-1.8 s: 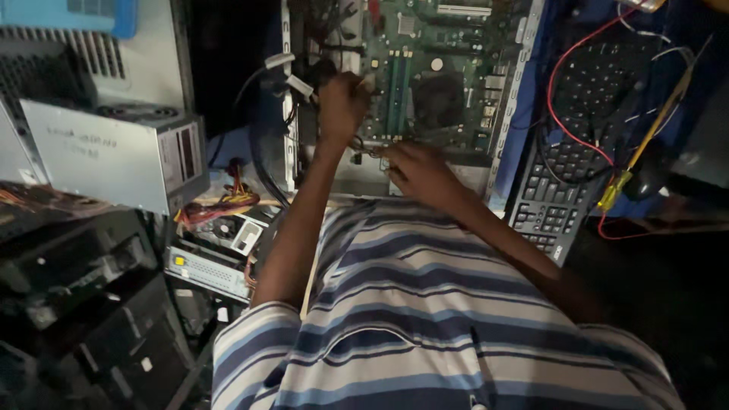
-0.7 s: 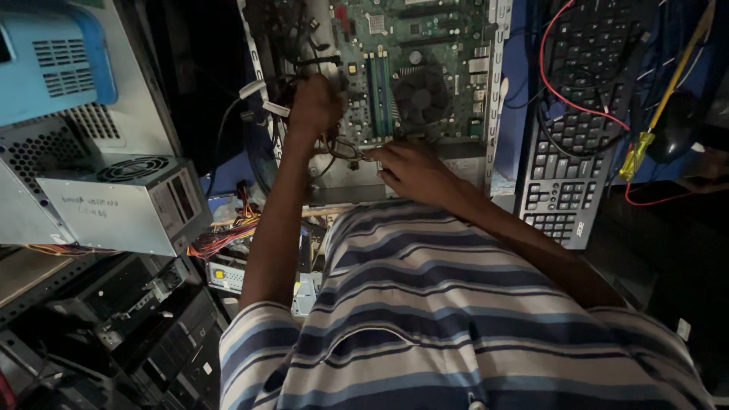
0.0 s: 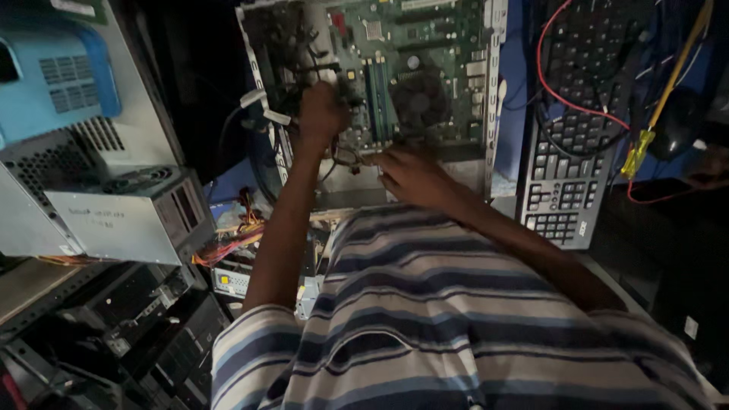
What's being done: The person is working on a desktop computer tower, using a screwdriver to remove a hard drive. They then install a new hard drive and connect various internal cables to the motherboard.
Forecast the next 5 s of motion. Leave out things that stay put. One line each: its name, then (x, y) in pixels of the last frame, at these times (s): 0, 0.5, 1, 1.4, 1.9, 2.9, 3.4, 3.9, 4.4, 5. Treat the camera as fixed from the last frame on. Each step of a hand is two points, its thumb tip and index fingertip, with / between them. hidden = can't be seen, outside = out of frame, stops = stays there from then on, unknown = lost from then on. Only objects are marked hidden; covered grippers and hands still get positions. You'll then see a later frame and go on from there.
thin black cable with green connector: (330, 171) (330, 171) (330, 171) (325, 173) (339, 155) (316, 151) (314, 148) (328, 161) (342, 145) (346, 144)
yellow and black power wire bundle: (360, 159) (361, 161) (370, 158) (369, 157) (380, 166) (369, 165) (372, 163) (371, 164) (376, 163) (378, 165)
left hand: (340, 100)/(330, 97) (345, 100)/(332, 97) (320, 176)/(316, 166) (318, 188)/(319, 174) (356, 157)/(358, 152) (327, 142)/(325, 138) (324, 141)/(323, 138) (323, 155)/(321, 140) (344, 151)/(358, 136) (351, 147)/(357, 136)
right hand: (381, 178)/(368, 158) (383, 177)/(370, 158) (403, 131)/(397, 122) (409, 163)/(406, 155) (411, 193)/(405, 178) (404, 186)/(401, 175) stops

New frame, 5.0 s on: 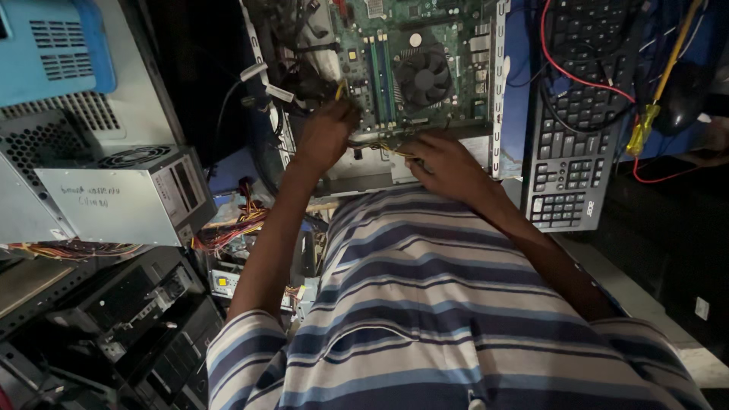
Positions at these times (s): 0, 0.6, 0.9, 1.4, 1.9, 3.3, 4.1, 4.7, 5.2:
black cable with orange connector: (223, 102) (223, 102) (223, 102) (223, 102) (223, 102) (223, 102) (223, 102) (223, 102) (233, 90)
thin black cable with green connector: (344, 125) (345, 126) (351, 128) (350, 122) (332, 155) stops
left hand: (350, 128)/(355, 117) (348, 129)/(357, 118) (355, 134)/(356, 125) (358, 136)/(359, 112) (317, 28)/(293, 8) (332, 17)/(327, 18) (350, 8)/outside outside (270, 22)/(252, 5)

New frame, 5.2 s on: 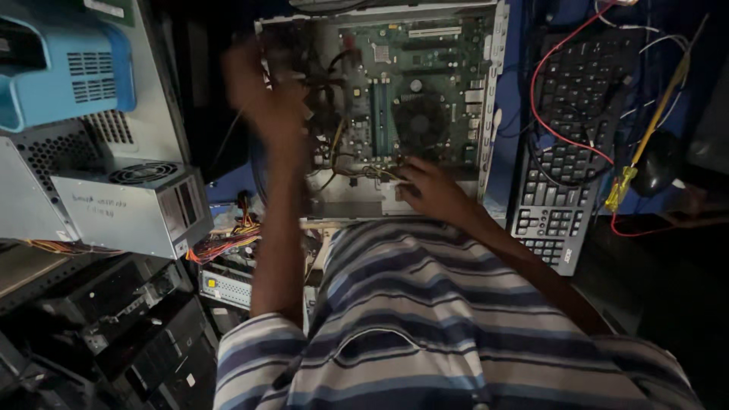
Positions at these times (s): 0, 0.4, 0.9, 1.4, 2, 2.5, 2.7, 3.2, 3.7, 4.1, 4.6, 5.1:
black cable with orange connector: (241, 112) (250, 43) (344, 70) (396, 86) (393, 94) (401, 158) (400, 163) (400, 163) (400, 163) (398, 166) stops
black cable with white label: (301, 113) (301, 113) hidden hidden (340, 100) (381, 131) stops
left hand: (283, 61)/(269, 45) (264, 44)/(261, 31) (305, 40)/(322, 42) (338, 76)/(342, 66) (320, 86)/(327, 75) (326, 84)/(327, 68) (322, 74)/(325, 57) (322, 83)/(324, 66) (340, 83)/(353, 70) (333, 79)/(348, 65) (329, 64)/(336, 51) (350, 127)/(354, 118)
right hand: (396, 193)/(395, 171) (397, 187)/(394, 174) (396, 187)/(394, 175) (408, 158)/(415, 138) (412, 111)/(417, 99) (413, 166)/(420, 159) (408, 178)/(414, 172) (411, 179)/(413, 164) stops

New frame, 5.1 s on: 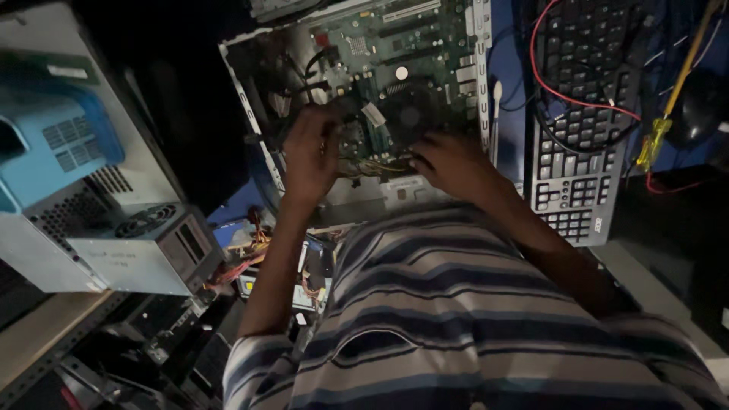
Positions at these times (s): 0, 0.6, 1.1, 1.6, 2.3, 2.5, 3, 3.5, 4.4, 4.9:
black cable with orange connector: (404, 150) (414, 151) (416, 147) (419, 147) (419, 139) (417, 140) (416, 138) (416, 141) (440, 172) (389, 225)
black cable with white label: (374, 114) (374, 114) (374, 114) (374, 114) (374, 114) (374, 114) (374, 114) (374, 114) (395, 133) hidden
left hand: (335, 130)/(335, 121) (329, 68)/(326, 58) (331, 58)/(316, 56) (332, 64)/(330, 55) (329, 75)/(329, 42) (329, 77)/(326, 41) (325, 81)/(321, 52) (335, 59)/(330, 40) (389, 166)/(400, 141) (376, 206)/(375, 196)
right hand: (413, 163)/(413, 149) (416, 169)/(416, 152) (420, 168)/(420, 154) (423, 168)/(424, 156) (421, 162)/(425, 154) (421, 160)/(423, 152) (419, 160)/(425, 155) (419, 162)/(422, 154) (492, 191)/(482, 175) (403, 252)/(411, 236)

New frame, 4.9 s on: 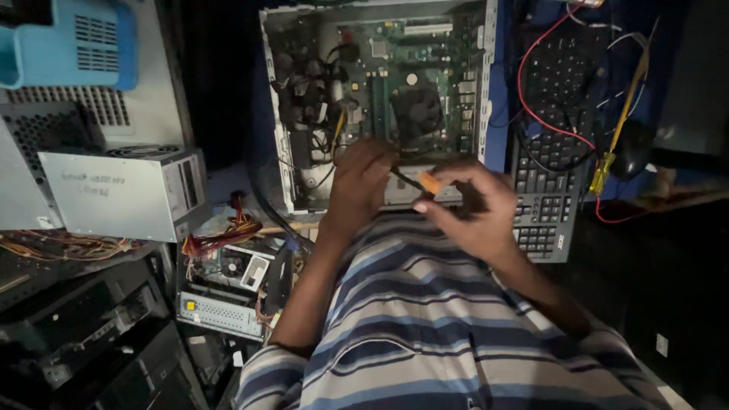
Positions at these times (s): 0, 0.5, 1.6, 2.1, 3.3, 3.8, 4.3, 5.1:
black cable with orange connector: (408, 179) (395, 182) (401, 174) (411, 173) (397, 31) stops
left hand: (391, 170)/(396, 155) (380, 167)/(381, 146) (382, 163)/(385, 146) (395, 177)/(391, 170) (442, 52)/(455, 23) (446, 36)/(460, 19) (443, 38)/(459, 20) (443, 44)/(458, 27)
right hand: (423, 199)/(434, 181) (417, 203)/(419, 195) (424, 201)/(426, 189) (430, 185)/(441, 157) (427, 150)/(449, 120) stops

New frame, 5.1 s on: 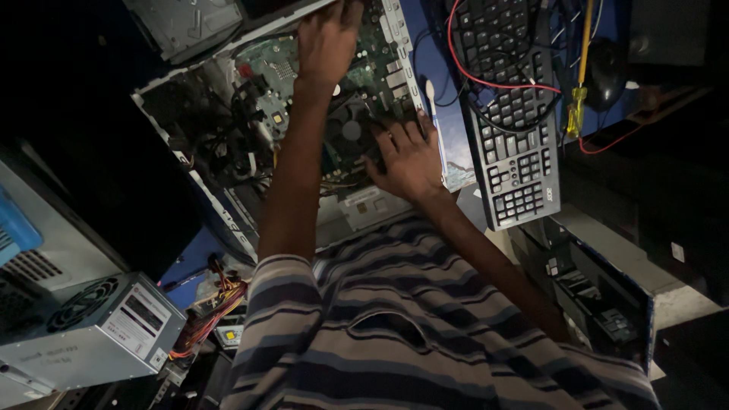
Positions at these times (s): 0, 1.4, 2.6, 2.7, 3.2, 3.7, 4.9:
black cable with orange connector: (282, 36) (290, 37) (280, 45) (274, 52) (204, 106) (204, 106) (202, 85)
left hand: (346, 25)/(354, 0) (358, 30)/(358, 16) (342, 55)/(346, 20) (342, 62)/(344, 24) (269, 240)/(258, 226) (175, 176)/(138, 164) (237, 192)/(226, 183)
right hand: (369, 160)/(377, 124) (370, 160)/(375, 124) (367, 165)/(374, 135) (362, 165)/(371, 136) (251, 100)/(232, 83) (319, 166)/(320, 146) (212, 81)/(219, 73)

